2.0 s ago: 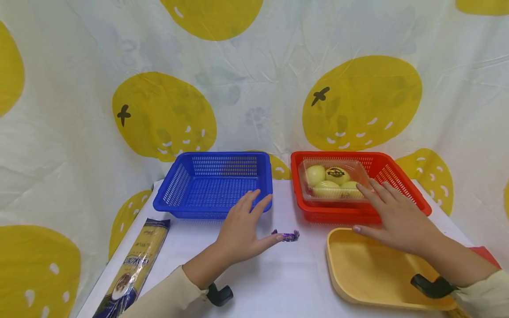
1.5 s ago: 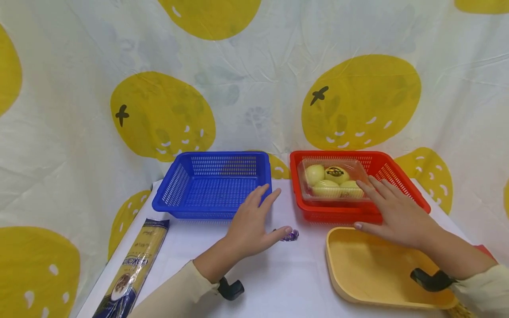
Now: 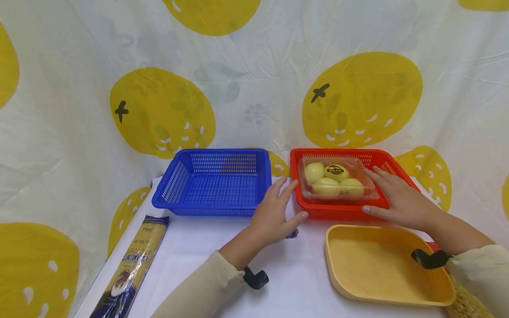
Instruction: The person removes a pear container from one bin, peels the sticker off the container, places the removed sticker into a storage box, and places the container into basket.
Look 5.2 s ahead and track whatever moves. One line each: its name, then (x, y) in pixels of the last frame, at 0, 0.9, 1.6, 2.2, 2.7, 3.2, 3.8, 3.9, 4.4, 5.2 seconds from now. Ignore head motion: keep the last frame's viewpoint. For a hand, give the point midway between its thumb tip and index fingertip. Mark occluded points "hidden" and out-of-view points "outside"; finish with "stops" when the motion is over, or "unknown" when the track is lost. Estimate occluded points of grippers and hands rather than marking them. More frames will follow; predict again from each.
right hand: (370, 191) (375, 183) (373, 175) (375, 167) (373, 164) (369, 161) (371, 159) (370, 159) (365, 165) (364, 165)

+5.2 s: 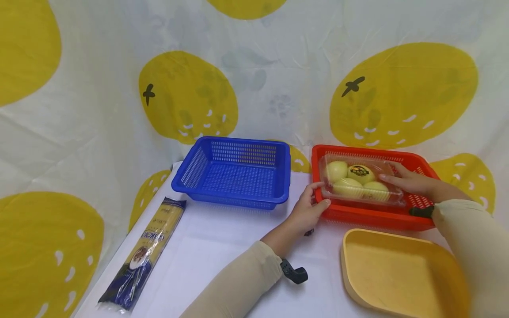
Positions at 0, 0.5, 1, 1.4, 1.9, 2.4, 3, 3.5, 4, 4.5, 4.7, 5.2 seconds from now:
clear plastic pear container: (361, 179) (362, 178) (365, 177) (365, 176) (366, 176) (368, 173) (373, 166) (372, 167) (371, 170) (366, 176) (363, 178) (351, 185)
black and gold sticker: (360, 170) (359, 169) (359, 168) (359, 168) (361, 167) (363, 164) (370, 155) (371, 155) (369, 157) (365, 161) (362, 163) (351, 170)
left hand: (333, 192) (334, 192) (334, 192) (334, 192) (334, 191) (333, 191) (333, 183) (329, 178) (325, 176) (313, 182) (307, 185) (289, 193)
right hand: (393, 169) (394, 164) (398, 161) (396, 163) (396, 162) (398, 160) (408, 156) (411, 156) (411, 158) (408, 164) (406, 167) (393, 174)

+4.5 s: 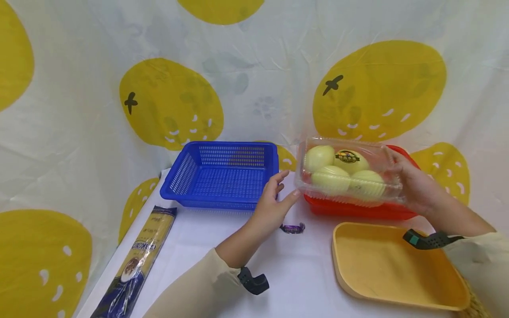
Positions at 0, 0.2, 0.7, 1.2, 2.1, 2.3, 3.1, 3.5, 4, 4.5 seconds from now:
clear plastic pear container: (349, 171) (346, 174) (335, 181) (320, 190) (293, 217) (286, 222) (253, 239) (234, 248) (225, 249) (221, 250)
black and gold sticker: (347, 157) (344, 159) (334, 167) (320, 176) (292, 204) (285, 209) (252, 225) (234, 235) (225, 236) (221, 238)
left hand: (300, 180) (294, 183) (277, 193) (266, 201) (232, 225) (225, 231) (196, 244) (185, 252) (182, 255) (182, 255)
right hand: (388, 156) (387, 159) (375, 167) (366, 177) (341, 204) (333, 208) (299, 223) (280, 232) (270, 234) (264, 235)

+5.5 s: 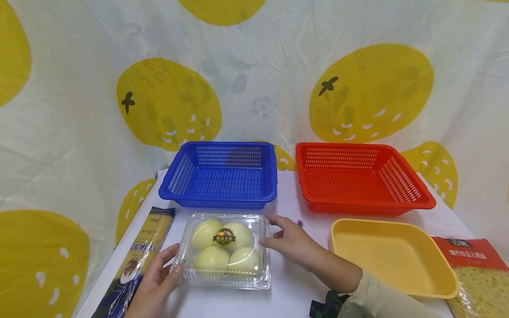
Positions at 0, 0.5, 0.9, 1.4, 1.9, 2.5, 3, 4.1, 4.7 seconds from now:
black and gold sticker: (224, 238) (224, 238) (224, 238) (224, 238) (219, 238) (218, 239) (216, 238) (205, 239) (224, 251)
right hand: (267, 230) (256, 227) (237, 237) (229, 243) (226, 239) (228, 230) (225, 231) (216, 232) (229, 241)

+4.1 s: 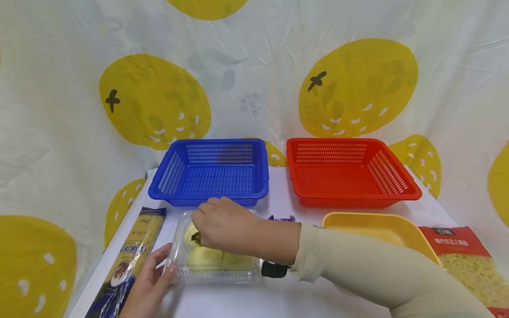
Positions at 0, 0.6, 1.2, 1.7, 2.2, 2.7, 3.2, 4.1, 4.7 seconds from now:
black and gold sticker: (196, 238) (216, 249) (238, 244) (263, 239) (280, 240) (302, 240) (332, 239) (355, 246) (364, 254)
right hand: (208, 231) (221, 239) (246, 237) (270, 234) (289, 235) (311, 237) (340, 238) (358, 248) (365, 251)

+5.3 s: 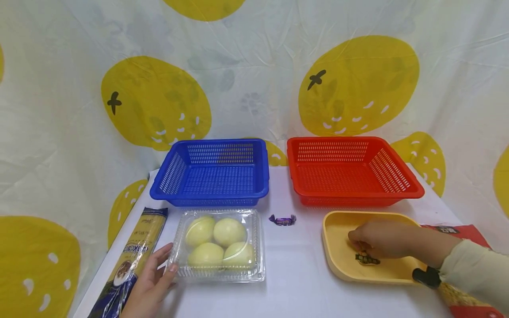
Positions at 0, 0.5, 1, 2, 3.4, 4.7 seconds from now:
left hand: (180, 253) (180, 253) (180, 253) (169, 244) (150, 201) (164, 186)
right hand: (369, 255) (367, 256) (367, 255) (355, 248) (298, 235) (261, 226)

